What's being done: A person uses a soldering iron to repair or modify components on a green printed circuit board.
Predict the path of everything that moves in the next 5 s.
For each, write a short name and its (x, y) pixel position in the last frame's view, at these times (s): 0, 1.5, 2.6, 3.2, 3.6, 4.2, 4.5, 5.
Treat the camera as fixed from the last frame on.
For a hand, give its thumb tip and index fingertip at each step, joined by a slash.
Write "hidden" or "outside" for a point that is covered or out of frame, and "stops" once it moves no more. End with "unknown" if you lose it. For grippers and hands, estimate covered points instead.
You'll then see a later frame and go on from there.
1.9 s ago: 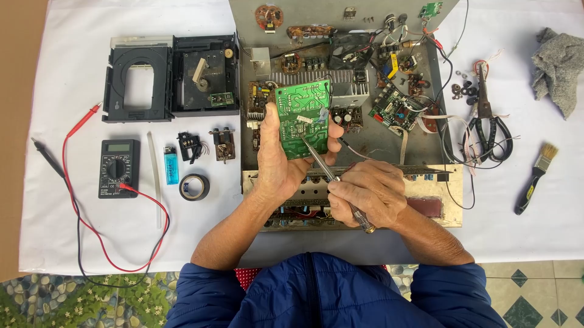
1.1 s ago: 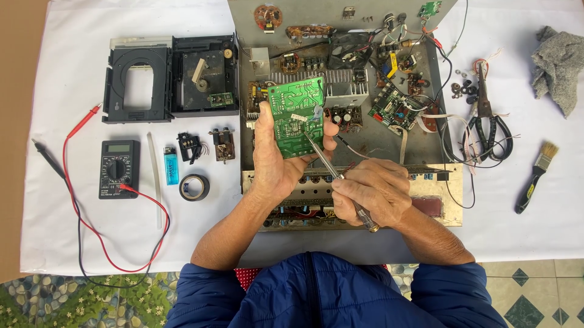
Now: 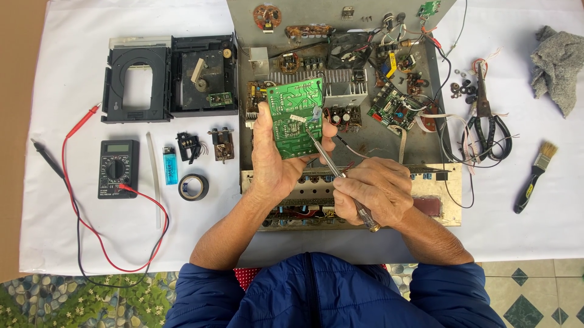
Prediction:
screwdriver with clear handle: (341, 180) (343, 176) (345, 178) (357, 172) (343, 182) stops
right hand: (339, 194)/(336, 181) (341, 191)/(338, 177) (342, 192)/(339, 178) (352, 186)/(355, 174) (339, 195)/(337, 182) (335, 193)/(332, 182) stops

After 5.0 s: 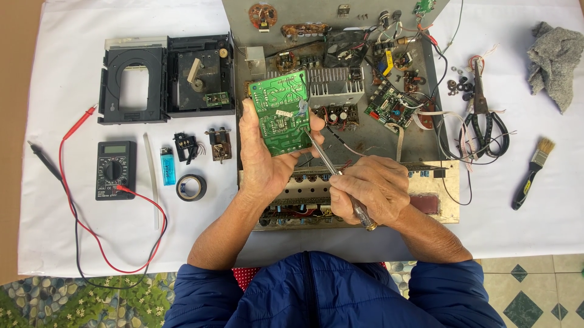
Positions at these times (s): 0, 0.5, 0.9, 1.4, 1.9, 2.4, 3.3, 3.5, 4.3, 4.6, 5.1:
green printed circuit board: (282, 113) (284, 114) (286, 116) (286, 121) (274, 122) (257, 122) (255, 124) (256, 125) (266, 127) (271, 124) (282, 117)
screwdriver with clear handle: (339, 179) (334, 183) (330, 189) (329, 195) (328, 197) (326, 201) (323, 203) (321, 201) (320, 207) (321, 206) (324, 201)
left hand: (246, 107)/(301, 105) (247, 107)/(304, 108) (250, 109)/(308, 113) (249, 112)/(308, 116) (235, 117)/(298, 115) (219, 118)/(283, 113) (219, 124)/(279, 116) (218, 124)/(279, 116) (230, 123)/(290, 117) (235, 120)/(293, 114) (246, 112)/(305, 110)
right hand: (334, 189)/(332, 178) (332, 194)/(327, 182) (328, 202)/(323, 191) (328, 208)/(322, 197) (326, 208)/(320, 197) (325, 212)/(319, 201) (322, 214)/(315, 205) (319, 212)/(314, 202) (315, 215)/(312, 208) (316, 214)/(311, 207) (320, 212)/(317, 202)

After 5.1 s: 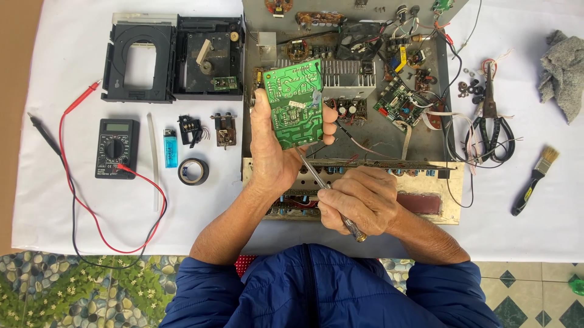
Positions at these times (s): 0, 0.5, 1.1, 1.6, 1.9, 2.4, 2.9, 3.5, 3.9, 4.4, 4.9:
green printed circuit board: (294, 105) (298, 102) (305, 106) (311, 111) (311, 111) (314, 112) (317, 114) (321, 117) stops
screwdriver with clear handle: (329, 193) (328, 193) (332, 187) (334, 186) (332, 184) (335, 187) (334, 185) (334, 183) stops
left hand: (257, 97)/(317, 100) (264, 99)/(318, 97) (272, 99)/(325, 102) (279, 104)/(331, 106) (280, 105)/(331, 105) (281, 105)/(332, 108) (284, 107)/(336, 111) (284, 107)/(341, 117) (287, 108)/(339, 113) stops
right hand: (325, 204)/(322, 194) (324, 204)/(320, 195) (329, 200)/(324, 190) (331, 200)/(326, 188) (328, 198)/(324, 186) (331, 200)/(328, 190) (330, 200)/(325, 188) (332, 199)/(326, 186) (331, 197)/(327, 185) stops

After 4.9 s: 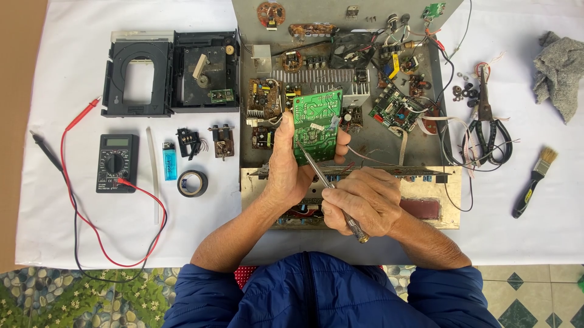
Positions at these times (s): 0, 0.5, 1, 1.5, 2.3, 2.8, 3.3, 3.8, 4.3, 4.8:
left hand: (285, 121)/(333, 122) (286, 119)/(334, 124) (287, 120)/(334, 124) (288, 121)/(336, 126) (289, 120)/(336, 125) (289, 118)/(344, 132) (285, 119)/(339, 129) (285, 120)/(334, 125) stops
right hand: (328, 205)/(324, 191) (329, 205)/(326, 192) (331, 203)/(327, 189) (330, 203)/(328, 188) (333, 201)/(329, 187) (332, 199)/(329, 186) (332, 197)/(330, 185) (333, 196)/(332, 185) stops

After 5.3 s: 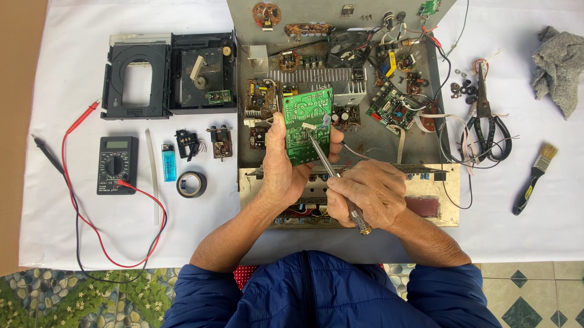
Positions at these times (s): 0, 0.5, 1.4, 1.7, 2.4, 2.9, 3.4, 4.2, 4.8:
green printed circuit board: (308, 127) (307, 126) (302, 125) (303, 125) (303, 125) (299, 125) (296, 123) stops
left hand: (273, 119)/(327, 126) (273, 120)/(325, 124) (269, 121)/(321, 123) (268, 120)/(321, 122) (269, 118)/(320, 120) (266, 118)/(313, 114) (263, 117)/(315, 116) stops

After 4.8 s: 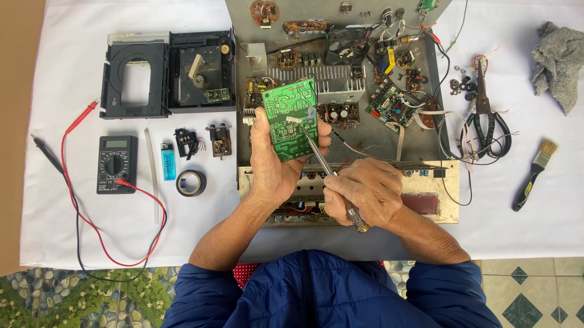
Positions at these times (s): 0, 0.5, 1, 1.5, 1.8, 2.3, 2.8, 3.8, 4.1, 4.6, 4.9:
green printed circuit board: (291, 120) (289, 119) (290, 119) (288, 119) (289, 119) (298, 123) (304, 125) stops
screwdriver with clear handle: (335, 181) (334, 178) (341, 176) (339, 175) (342, 173) (347, 177) (348, 175) (353, 169) stops
left hand: (258, 116)/(310, 113) (255, 115)/(308, 111) (256, 112)/(302, 104) (253, 113)/(301, 105) (255, 111)/(305, 106) (263, 114)/(314, 112) (271, 119)/(313, 113) (275, 120)/(322, 120) (272, 121)/(320, 120) (272, 117)/(318, 117) (274, 116)/(320, 116)
right hand: (328, 190)/(326, 178) (330, 190)/(327, 178) (338, 188)/(335, 175) (335, 188)/(333, 173) (339, 186)/(336, 172) (343, 187)/(342, 175) (344, 185)/(342, 173) (349, 175)/(351, 164) (347, 176)/(349, 165) (343, 180)/(343, 168) (345, 180)/(345, 169)

